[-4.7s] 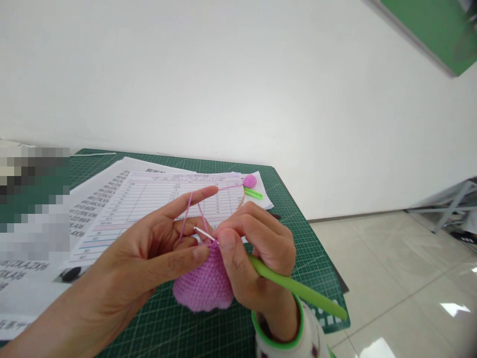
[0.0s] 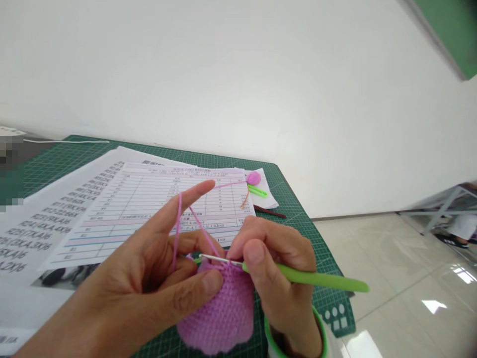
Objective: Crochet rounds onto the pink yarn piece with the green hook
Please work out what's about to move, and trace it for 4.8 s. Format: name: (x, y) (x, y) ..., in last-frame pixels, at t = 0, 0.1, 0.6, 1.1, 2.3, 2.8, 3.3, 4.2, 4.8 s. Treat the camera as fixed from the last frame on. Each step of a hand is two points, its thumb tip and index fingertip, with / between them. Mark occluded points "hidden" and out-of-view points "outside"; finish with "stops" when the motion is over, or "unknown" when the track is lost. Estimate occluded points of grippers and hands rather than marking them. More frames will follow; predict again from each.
green-handled crochet hook: (287, 273) (285, 273) (282, 270) (280, 279) (238, 305) (232, 301) (280, 301) (246, 302) (255, 312)
pink crocheted piece: (218, 310) (216, 309) (219, 305) (209, 311) (208, 246) (197, 304) (201, 297) (209, 274) (208, 294)
left hand: (218, 264)/(200, 188) (219, 264)/(200, 189) (224, 263)/(201, 194) (211, 271)/(193, 199) (212, 246)/(199, 196) (200, 270)/(190, 201) unknown
right hand: (238, 244)/(234, 272) (235, 248)/(231, 270) (247, 249)/(228, 279) (237, 252)/(223, 286) (217, 259)/(216, 280) (208, 302)/(215, 285) (260, 264)/(240, 306) (214, 254)/(231, 294) (222, 287)/(239, 303)

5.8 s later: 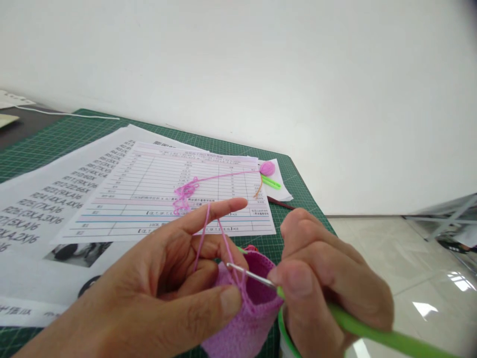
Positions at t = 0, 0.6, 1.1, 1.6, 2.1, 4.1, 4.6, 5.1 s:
green-handled crochet hook: (332, 311) (274, 287) (269, 293) (272, 290) (317, 275) (332, 190) (263, 182) (301, 199)
pink crocheted piece: (241, 310) (242, 285) (237, 291) (224, 286) (236, 252) (304, 212) (235, 255) (242, 236)
left hand: (243, 285)/(227, 202) (222, 245)/(222, 179) (241, 279)/(217, 186) (199, 228)/(197, 202) (198, 215)/(203, 192) (122, 147)/(139, 155) (155, 159)/(171, 159) (200, 210)/(197, 230)

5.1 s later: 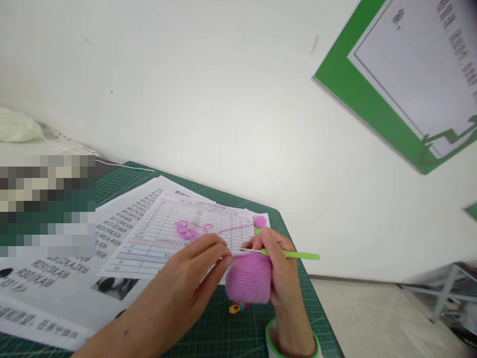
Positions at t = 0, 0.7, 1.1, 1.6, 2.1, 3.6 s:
green-handled crochet hook: (285, 255) (272, 297) (268, 308) (255, 311) (264, 296) (283, 293)
pink crocheted piece: (249, 277) (228, 284) (231, 286) (227, 277) (224, 282) (228, 312)
left hand: (230, 256)/(231, 267) (231, 258)/(233, 238) (242, 271)/(245, 240) (236, 267)/(233, 234) (237, 262)/(232, 230) (233, 289)/(237, 246)
right hand: (261, 228)/(253, 254) (246, 252)/(239, 275) (248, 265)/(238, 286) (238, 260)/(231, 275) (242, 267)/(232, 271) (249, 264)/(247, 293)

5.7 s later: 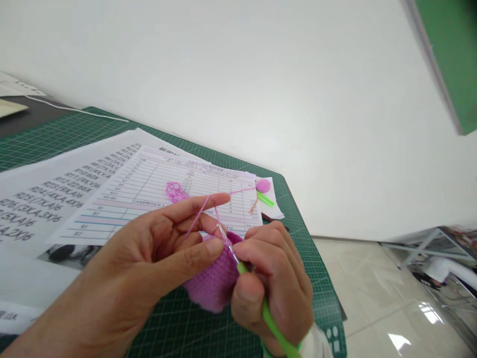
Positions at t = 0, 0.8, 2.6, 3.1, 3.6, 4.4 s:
green-handled crochet hook: (262, 304) (303, 307) (343, 301) (294, 310) (285, 306) (298, 308)
pink crocheted piece: (213, 276) (224, 289) (236, 302) (233, 299) (229, 295) (234, 302)
left hand: (221, 232)/(214, 197) (225, 235)/(225, 193) (231, 273)/(236, 218) (243, 272)/(240, 208) (237, 276)/(220, 190) (235, 279)/(218, 190)
right hand: (243, 283)/(229, 260) (277, 268)/(251, 282) (309, 257)/(300, 304) (254, 269)/(266, 293) (250, 293)/(245, 278) (273, 280)/(251, 281)

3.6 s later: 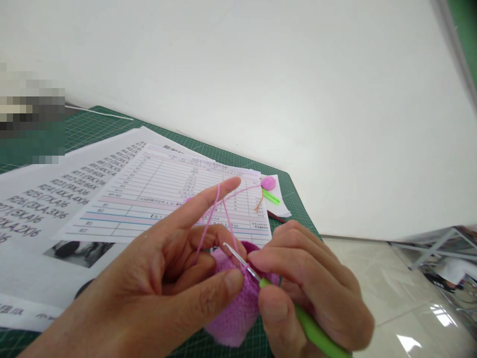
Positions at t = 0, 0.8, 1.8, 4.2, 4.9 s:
green-handled crochet hook: (297, 312) (312, 316) (313, 302) hidden (295, 310)
left hand: (243, 277)/(224, 187) (241, 280)/(222, 186) (240, 260)/(224, 182) (228, 227)/(226, 189) (237, 257)/(230, 200)
right hand: (258, 299)/(252, 280) (284, 285)/(258, 283) (265, 250)/(254, 273) unknown

